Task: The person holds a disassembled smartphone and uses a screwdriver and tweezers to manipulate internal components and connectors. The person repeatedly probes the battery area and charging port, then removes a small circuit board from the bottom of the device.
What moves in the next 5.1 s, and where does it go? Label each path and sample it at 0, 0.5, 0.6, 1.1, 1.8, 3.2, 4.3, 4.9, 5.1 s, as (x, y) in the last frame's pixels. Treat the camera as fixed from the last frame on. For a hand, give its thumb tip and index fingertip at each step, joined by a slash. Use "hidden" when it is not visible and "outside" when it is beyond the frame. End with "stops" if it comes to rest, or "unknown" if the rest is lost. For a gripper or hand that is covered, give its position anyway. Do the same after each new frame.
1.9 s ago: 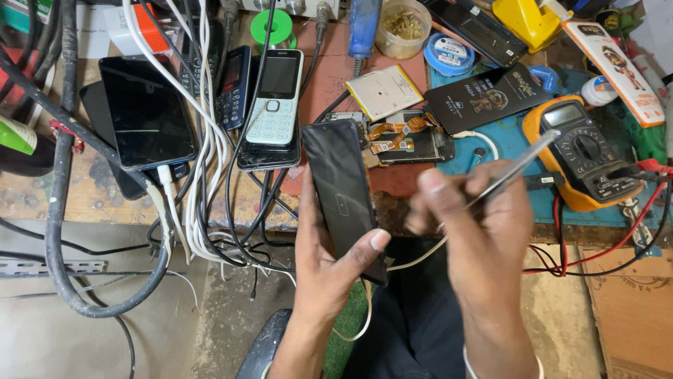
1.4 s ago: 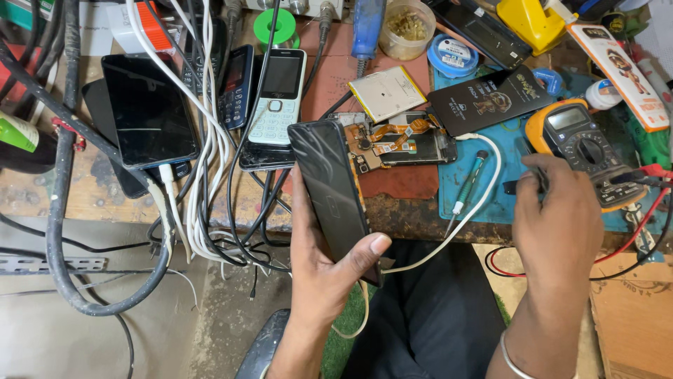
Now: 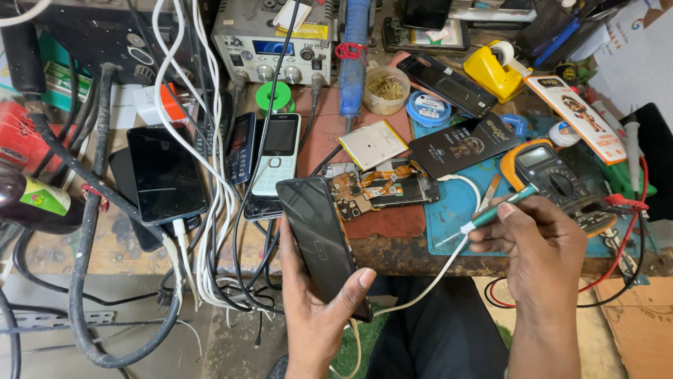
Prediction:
black smartphone with open back: (321, 244) (303, 253) (299, 253) (303, 247) (301, 237) (289, 246) (288, 237) stops
teal precision screwdriver: (489, 215) (474, 230) (444, 244) (407, 259) (413, 247) (419, 246) (406, 253) (393, 249) (397, 240)
white charging cable: (354, 366) outside outside (378, 367) (391, 347) (392, 350) (389, 328) stops
small charging-port circuit board: hidden hidden (333, 312) (348, 292) (360, 274) (350, 274) (356, 264) stops
left hand: (370, 272)/(291, 215) (304, 275)/(306, 215) (278, 273)/(315, 216) (311, 277)/(324, 207) (346, 287)/(333, 211) (334, 288)/(311, 213) (348, 271)/(321, 214) stops
right hand: (510, 208)/(500, 204) (484, 236)/(509, 185) (462, 255)/(519, 202) (423, 269)/(478, 236) (428, 257)/(483, 230) (436, 254)/(488, 226) (419, 258)/(477, 246) (396, 257)/(453, 235) (406, 252)/(454, 222)

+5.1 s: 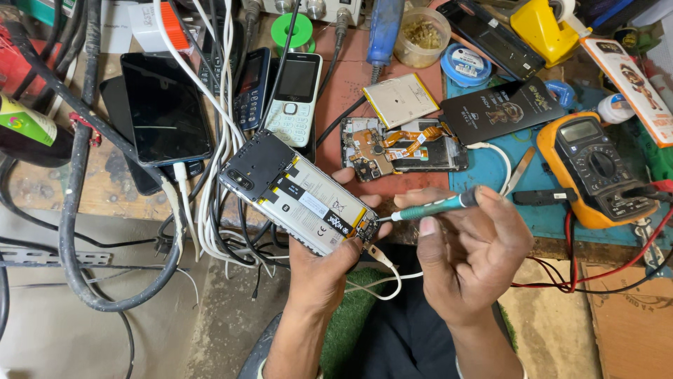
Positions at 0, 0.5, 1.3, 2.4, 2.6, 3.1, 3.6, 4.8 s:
teal precision screwdriver: (429, 208) (425, 205) (426, 198) (602, 74) (578, 8) (532, 11) (642, 87) (404, 283)
white charging cable: (394, 295) (394, 294) (393, 294) (392, 295) (393, 293) (394, 292) (395, 293) (385, 278)
left hand: (362, 236)/(338, 175) (359, 236)/(333, 175) (359, 236)/(333, 176) (357, 237)/(330, 176) (357, 236)/(328, 175) (357, 239)/(328, 177) (359, 238)/(330, 177) (347, 247)/(348, 192)
right hand: (422, 223)/(484, 196) (414, 219)/(471, 187) (420, 211)/(483, 172) (583, 100)/(659, 61) (597, 6)/outside outside (658, 91)/(618, 91) (356, 282)/(397, 271)

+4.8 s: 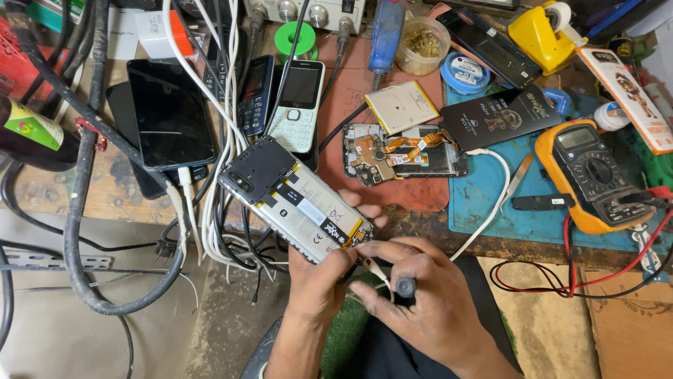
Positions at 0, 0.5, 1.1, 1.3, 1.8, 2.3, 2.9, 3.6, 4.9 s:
black smartphone with open back: (296, 202) (300, 197) (325, 186) (320, 187) (310, 190) (237, 224) (223, 226) (287, 212) (311, 209)
teal precision screwdriver: (405, 287) (431, 299) (445, 246) (436, 248) (428, 248) (403, 273) (385, 274) (393, 320) (415, 320)
white charging cable: (386, 282) (369, 333) (359, 332) (359, 330) (360, 328) (347, 318) (333, 307) (342, 330) (342, 330)
small charging-port circuit board: (361, 240) hidden hidden hidden hidden (329, 272) (302, 269) (331, 277) (343, 283)
left hand: (349, 251)/(349, 196) (372, 266)/(292, 173) (395, 252)/(279, 173) (390, 251)/(274, 173) (375, 253)/(267, 176) (326, 278)/(302, 222) (264, 287)/(275, 200) (307, 265)/(343, 217) (321, 272)/(360, 225)
right hand: (357, 286)/(398, 275) (368, 280)/(408, 283) (401, 270)/(424, 256) (398, 270)/(420, 260) (392, 270)/(405, 265) (350, 287)/(387, 278) (343, 295)/(378, 287) (358, 281)/(382, 282) (355, 299)/(385, 297)

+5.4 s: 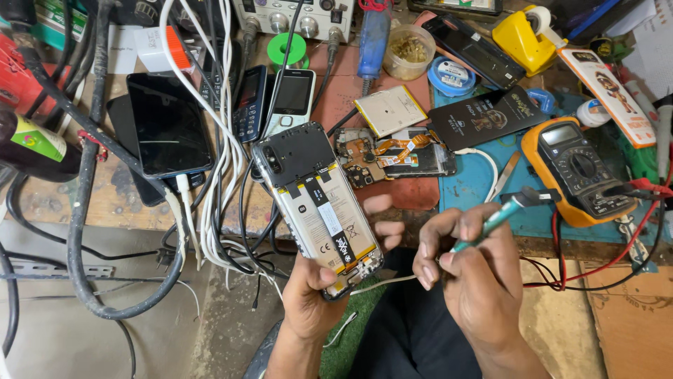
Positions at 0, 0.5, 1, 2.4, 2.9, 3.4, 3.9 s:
black smartphone with open back: (319, 208) (343, 211) (423, 226) (632, 91) stops
teal precision screwdriver: (489, 223) (440, 223) (514, 201) hidden (453, 206) (448, 220) (447, 224)
left hand: (329, 273)/(358, 201) (331, 274)/(360, 224) (360, 273)/(386, 210) (423, 288)/(415, 275) (424, 290)/(405, 268) (421, 283)/(406, 256) (417, 278)/(411, 253)
right hand: (447, 255)/(466, 235) (393, 252)/(426, 236) (479, 238)/(508, 230) (644, 121)/(644, 122) (442, 235)/(443, 225) (486, 212)/(451, 214) (495, 219)/(448, 213)

